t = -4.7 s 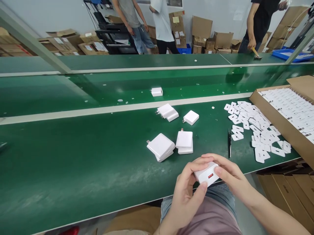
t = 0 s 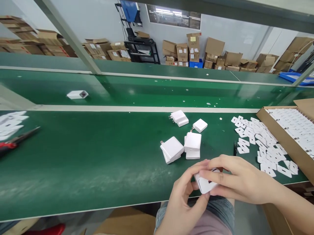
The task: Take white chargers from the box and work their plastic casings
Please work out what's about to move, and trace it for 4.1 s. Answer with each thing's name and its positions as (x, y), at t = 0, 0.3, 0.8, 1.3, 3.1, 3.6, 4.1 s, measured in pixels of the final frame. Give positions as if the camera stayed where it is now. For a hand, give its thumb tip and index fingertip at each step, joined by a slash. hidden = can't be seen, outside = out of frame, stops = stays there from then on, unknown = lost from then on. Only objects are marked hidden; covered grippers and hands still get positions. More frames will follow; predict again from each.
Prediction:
white charger: (207, 181) (207, 177) (207, 174) (208, 174) hidden hidden hidden
white charger: (200, 125) (200, 125) (200, 125) (200, 125) (206, 124) (211, 141) (219, 172)
left hand: (206, 188)/(207, 167) (205, 183)/(207, 170) (205, 180)/(207, 167) (206, 180)/(209, 168) unknown
right hand: (211, 191)/(199, 176) (216, 183)/(201, 159) (212, 169)/(200, 160) (214, 168)/(199, 159) (211, 130)/(206, 125) (258, 145)/(253, 142) (259, 143)/(259, 144)

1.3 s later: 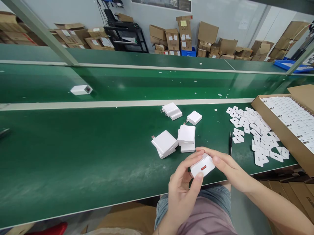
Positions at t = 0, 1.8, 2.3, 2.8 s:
white charger: (194, 117) (200, 115) (205, 133) (214, 163)
right hand: (208, 160)/(192, 152) (205, 121)/(201, 116) (252, 134)/(248, 131) (253, 132)/(253, 133)

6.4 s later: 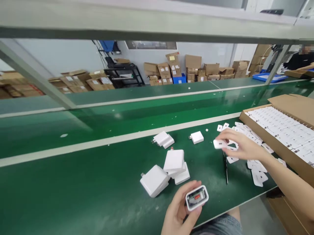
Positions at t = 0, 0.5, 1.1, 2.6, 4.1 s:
white charger: hidden (205, 202) (204, 204) (203, 206) (139, 177)
white charger end cap: (220, 144) (208, 200) (205, 204) (204, 207) hidden
right hand: (223, 146)/(216, 141) (211, 207)/(199, 198) (209, 214)/(195, 203) (211, 210)/(194, 191) (195, 140)/(192, 138)

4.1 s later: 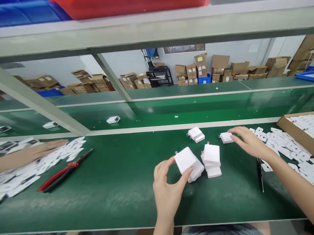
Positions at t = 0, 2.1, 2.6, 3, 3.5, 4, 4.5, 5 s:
white charger: (227, 137) (251, 191) (252, 202) (253, 201) (248, 202) (247, 206) (249, 210) (240, 202)
white charger end cap: hidden (287, 171) (254, 202) (255, 203) (250, 203) (250, 211) (254, 219) hidden
left hand: (188, 167)/(177, 160) (256, 195)/(247, 185) (250, 213)/(250, 187) (250, 206)/(250, 189) (246, 205)/(246, 190) (249, 216)/(251, 196) (252, 218)/(256, 203) (244, 225)/(229, 188)
right hand: (231, 139)/(226, 136) (289, 176)/(280, 164) (259, 210)/(245, 197) (248, 201)/(237, 180) (254, 197)/(241, 181) (252, 202)/(237, 184) (256, 215)/(245, 190) (257, 224)/(242, 191)

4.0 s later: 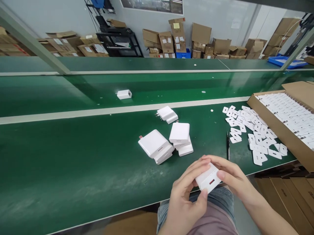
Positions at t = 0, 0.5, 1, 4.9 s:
white charger: (208, 178) (209, 182) (206, 176) (141, 170)
white charger: (124, 94) (124, 94) (124, 94) (217, 182)
white charger end cap: (211, 182) (213, 189) hidden hidden
left hand: (210, 187)/(212, 169) (213, 187)/(216, 175) (203, 196)/(194, 164) (225, 186)/(211, 178)
right hand: (214, 173)/(203, 159) (216, 185)/(208, 164) (215, 193)/(204, 166) (253, 128)/(255, 125)

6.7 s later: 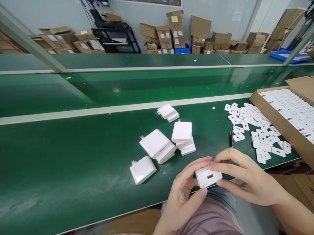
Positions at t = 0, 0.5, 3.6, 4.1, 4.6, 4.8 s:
white charger: (208, 177) (209, 177) hidden hidden hidden (200, 169)

